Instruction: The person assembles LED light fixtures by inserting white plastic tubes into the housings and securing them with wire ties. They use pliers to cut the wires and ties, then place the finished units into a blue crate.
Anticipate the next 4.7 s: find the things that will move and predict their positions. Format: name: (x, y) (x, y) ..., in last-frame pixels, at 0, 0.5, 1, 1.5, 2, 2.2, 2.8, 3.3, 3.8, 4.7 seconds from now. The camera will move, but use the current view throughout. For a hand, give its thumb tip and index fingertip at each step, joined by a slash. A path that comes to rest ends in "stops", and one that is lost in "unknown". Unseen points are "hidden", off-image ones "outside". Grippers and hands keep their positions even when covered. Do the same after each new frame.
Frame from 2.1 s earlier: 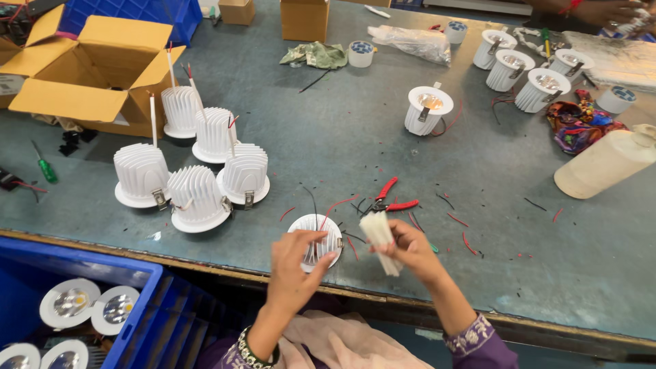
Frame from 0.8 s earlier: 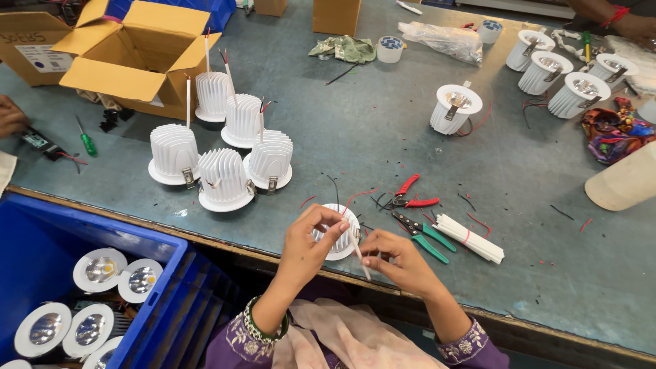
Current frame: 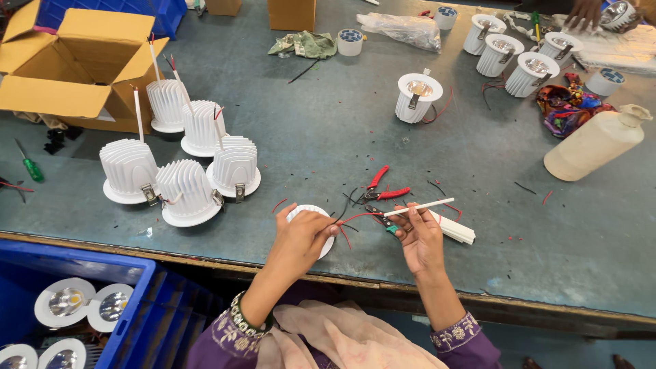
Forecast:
single white tube: (419, 207) (442, 209) (451, 211) (445, 212) (425, 212) (418, 211) (406, 206) (352, 267) (328, 230) (308, 242)
left hand: (336, 228)/(336, 224) (346, 237)/(348, 224) (348, 236)/(350, 223) (350, 238)/(351, 225) (355, 239)/(358, 226) (354, 238)/(358, 226) (321, 248)/(315, 228) (312, 248)/(307, 245) (296, 257)/(291, 235) (289, 259)/(283, 241)
right hand: (415, 210)/(410, 206) (433, 214)/(427, 209) (441, 216)/(434, 210) (436, 217)/(429, 211) (410, 218)/(407, 209) (403, 217)/(402, 207) (383, 213)/(381, 205) (334, 262)/(332, 253) (314, 243)/(316, 236) (301, 245)/(311, 237)

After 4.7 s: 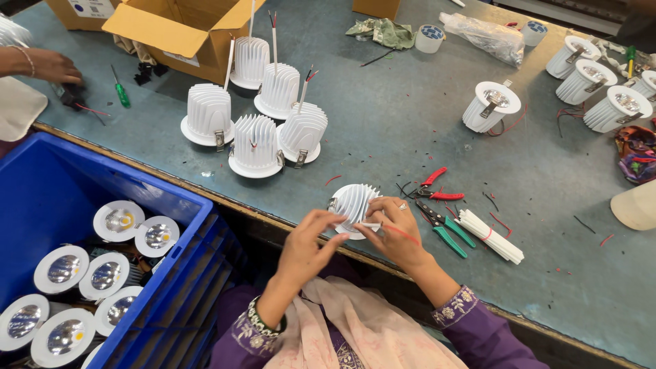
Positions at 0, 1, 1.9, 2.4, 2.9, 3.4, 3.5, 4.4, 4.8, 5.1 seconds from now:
single white tube: (366, 224) (379, 221) hidden hidden hidden hidden hidden hidden hidden hidden
red-handled wire cutters: (434, 189) (434, 189) (434, 189) (434, 189) (447, 176) (411, 229) (411, 231) (415, 238) (415, 239) (433, 232)
left hand: (345, 236)/(344, 217) (375, 226)/(373, 219) (387, 228)/(398, 213) (387, 254)/(405, 242) (373, 222)/(381, 208) (377, 222)/(384, 210) (377, 225)/(384, 211) (383, 231)/(390, 219) stops
right hand: (356, 226)/(369, 221) (385, 221)/(386, 210) (463, 236)/(473, 223) (459, 208)/(437, 170) (452, 191)/(460, 168) (411, 248)/(418, 215) (412, 251)/(418, 216) (420, 259)/(419, 222) (414, 250)/(417, 227) (422, 238)/(429, 223)

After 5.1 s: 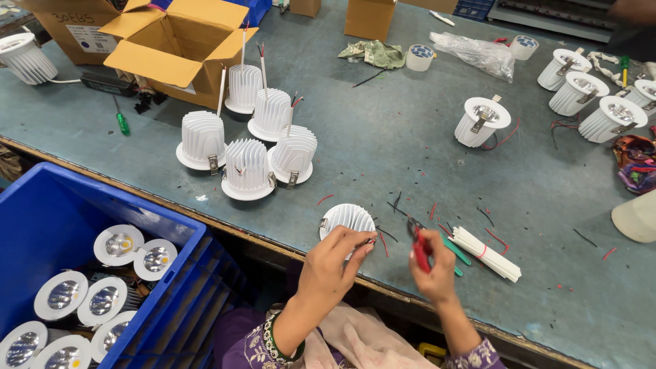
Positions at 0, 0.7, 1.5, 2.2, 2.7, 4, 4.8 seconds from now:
red-handled wire cutters: (420, 245) (436, 205) stops
green-handled wire strippers: (450, 250) (439, 238) (453, 215) (436, 227) (383, 246) (388, 256) (397, 257)
left hand: (369, 246)/(371, 234) (356, 250)/(348, 245) (364, 255)/(357, 248) (360, 256)/(355, 248) (355, 251)/(351, 246) (357, 252)/(354, 246) (352, 256)/(347, 248)
right hand: (411, 251)/(417, 236) (430, 247)/(440, 241) (471, 244)/(452, 255) (427, 252)/(425, 250) (395, 261)/(382, 229) (377, 271)/(390, 259) (370, 282)/(401, 271)

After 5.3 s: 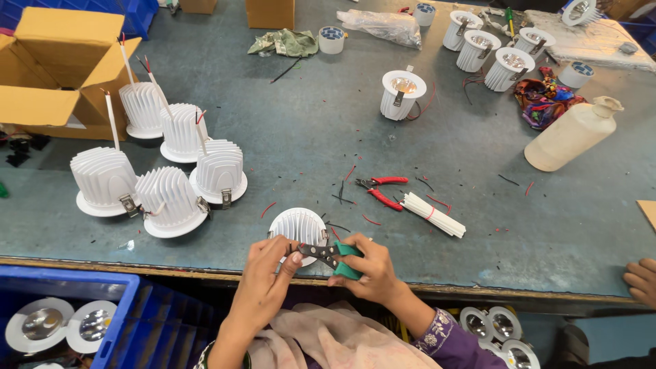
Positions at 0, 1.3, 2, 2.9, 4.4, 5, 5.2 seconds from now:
green-handled wire strippers: (337, 257) (375, 223) (347, 237) (350, 240) (400, 196) (378, 215) (385, 214)
left hand: (298, 254)/(298, 253) (305, 247)/(304, 241) (316, 256)/(319, 256) (317, 257)/(321, 254) (309, 250)/(314, 252) (292, 247)/(296, 244) (291, 247)/(292, 241)
right hand: (327, 285)/(338, 259) (368, 242)/(355, 250) (354, 247)/(329, 231) (344, 255)/(341, 239) (398, 201)/(386, 222) (370, 224)/(369, 229) (379, 219)/(373, 228)

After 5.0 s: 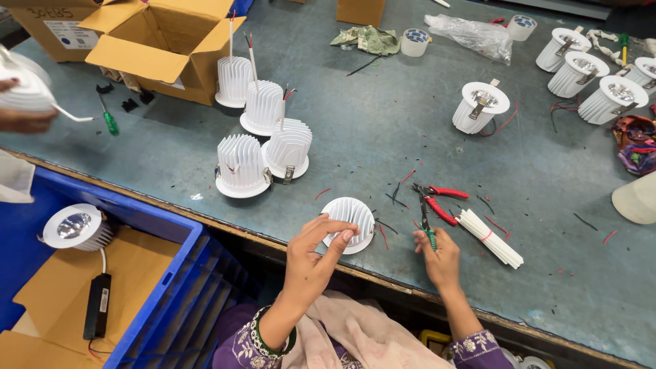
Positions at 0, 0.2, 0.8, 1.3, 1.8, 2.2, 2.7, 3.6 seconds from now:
single white tube: hidden hidden hidden (350, 229) (216, 255) (146, 161) (166, 141) (166, 141)
white finned LED light fixture: (347, 223) (347, 223) (347, 223) (346, 220) (240, 239) (167, 175) (185, 151) (185, 151)
green-handled wire strippers: (427, 228) (435, 228) (431, 222) (427, 226) (424, 230) (446, 245) (434, 224) (443, 192)
left hand: (349, 232)/(353, 230) (349, 232)/(350, 227) (340, 261)/(312, 216) (368, 245)/(327, 196) (260, 248)/(209, 222) (183, 181)/(129, 165) (187, 191)/(150, 193) unknown
right hand: (421, 233)/(417, 238) (431, 230)/(421, 238) (429, 226)/(421, 242) (427, 227)/(420, 238) (421, 230)/(414, 235) (418, 242)/(412, 244) (401, 231)/(412, 235) (469, 125)/(480, 106)

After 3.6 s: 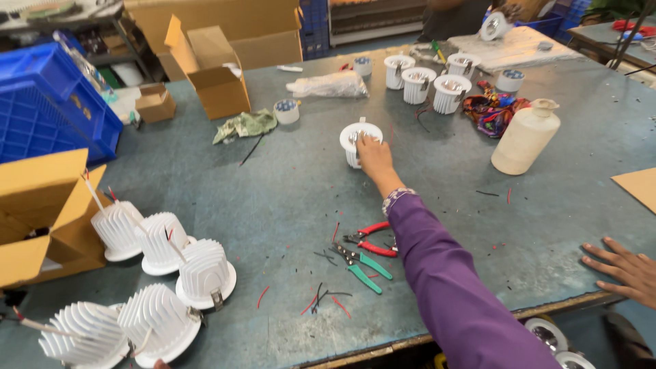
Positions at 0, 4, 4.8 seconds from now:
white finned LED light fixture: (360, 145) (259, 226) (259, 226)
right hand: (360, 162)/(359, 144) (326, 265)/(333, 234) (346, 299)/(351, 271)

